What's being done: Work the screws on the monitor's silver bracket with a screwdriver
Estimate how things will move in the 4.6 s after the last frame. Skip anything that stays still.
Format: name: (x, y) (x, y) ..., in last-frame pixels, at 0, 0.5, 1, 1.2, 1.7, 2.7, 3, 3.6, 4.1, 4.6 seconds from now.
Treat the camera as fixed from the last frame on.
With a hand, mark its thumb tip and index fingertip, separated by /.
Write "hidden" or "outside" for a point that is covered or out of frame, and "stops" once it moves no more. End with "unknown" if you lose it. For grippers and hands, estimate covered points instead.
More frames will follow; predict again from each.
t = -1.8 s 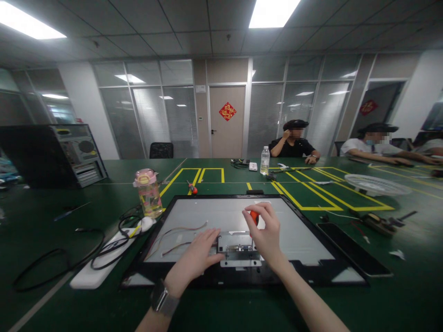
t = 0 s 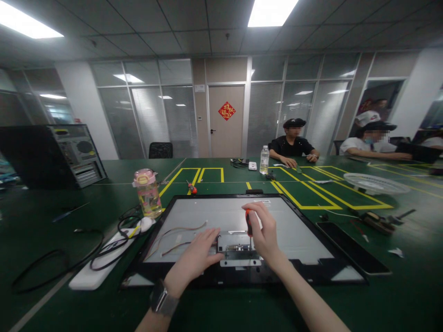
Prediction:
orange and black screwdriver: (248, 226) (252, 223) (250, 221) (252, 222) (250, 224) (251, 226) (253, 223) (258, 224) (257, 225) (254, 225)
right hand: (251, 212)/(243, 211) (250, 211)/(243, 211) (248, 211)/(242, 207) (251, 211)/(244, 210) (246, 213)/(240, 210) (251, 209)/(246, 212) (257, 204)/(248, 204) (260, 202)/(258, 204) (257, 201)/(256, 215) (254, 204)/(255, 213)

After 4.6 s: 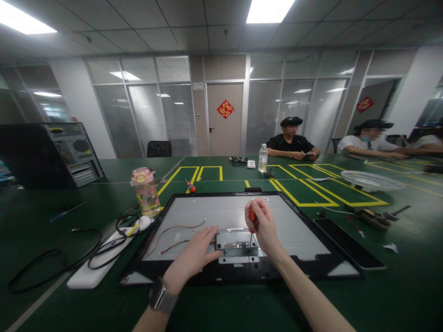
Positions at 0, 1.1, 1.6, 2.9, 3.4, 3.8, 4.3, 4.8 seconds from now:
right hand: (252, 202)/(253, 210) (251, 201)/(250, 210) (251, 201)/(249, 210) (243, 210)/(242, 205) (251, 210)/(245, 201) (250, 212)/(246, 199) (249, 213)/(248, 204) (248, 214)/(245, 204)

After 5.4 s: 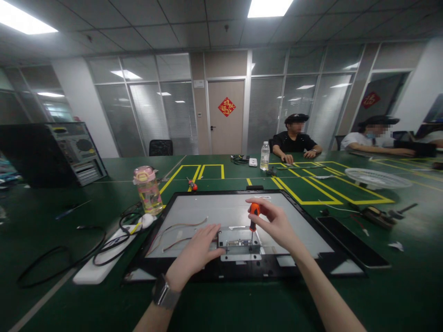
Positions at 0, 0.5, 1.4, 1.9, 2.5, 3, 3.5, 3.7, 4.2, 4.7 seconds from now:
orange and black screwdriver: (253, 219) (255, 219) (253, 220) (251, 219) (253, 217) (254, 218) (256, 219) (255, 218) (254, 218) (246, 213)
right hand: (250, 215)/(246, 204) (250, 214)/(247, 202) (251, 214)/(246, 202) (250, 216)/(244, 198) (250, 218)/(248, 200) (250, 221)/(248, 201) (252, 223)/(247, 205) (254, 222)/(248, 201) (253, 224)/(247, 201) (248, 212)/(251, 200)

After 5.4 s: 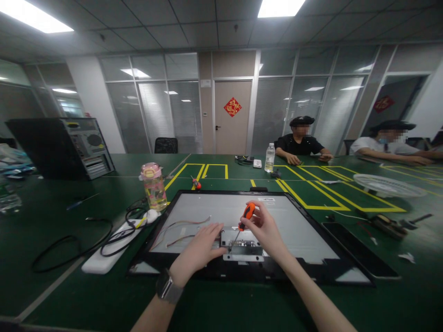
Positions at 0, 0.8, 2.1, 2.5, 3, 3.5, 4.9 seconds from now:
right hand: (242, 218)/(247, 207) (242, 223)/(237, 215) (248, 215)/(243, 209) (249, 215)/(242, 209) (249, 214)/(241, 206) (244, 221)/(239, 207) (245, 219)/(240, 210)

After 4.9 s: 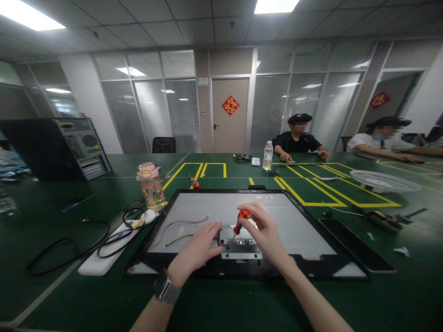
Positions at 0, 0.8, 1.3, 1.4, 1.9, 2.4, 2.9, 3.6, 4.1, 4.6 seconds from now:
orange and black screwdriver: (239, 224) (239, 225) (239, 222) (240, 222) (239, 222) (239, 223) (240, 223) (275, 217) (281, 230) hidden
right hand: (242, 218)/(237, 209) (243, 216)/(237, 209) (245, 216)/(240, 201) (247, 216)/(240, 200) (243, 218)/(237, 201) (242, 219)/(237, 204) (242, 219)/(238, 202) (279, 221)/(288, 229) (274, 231)/(271, 221) (264, 242)/(253, 222)

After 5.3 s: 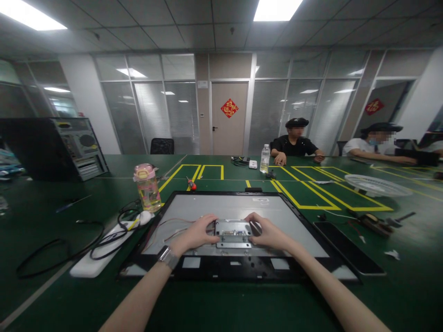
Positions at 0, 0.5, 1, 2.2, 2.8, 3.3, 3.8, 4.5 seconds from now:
orange and black screwdriver: hidden hidden hidden (227, 225) (191, 203) (192, 206) stops
silver metal bracket: (233, 233) (235, 244) stops
smartphone: (347, 247) (347, 247) (347, 247) (347, 247) (339, 238) (343, 243) (347, 249) (347, 249)
left hand: (217, 240)/(219, 220) (215, 253)/(218, 230) (216, 254)/(220, 230) (229, 226)/(228, 224) (194, 203)/(189, 199) (195, 201)/(188, 196) (194, 202)/(187, 196) (195, 200)/(185, 192)

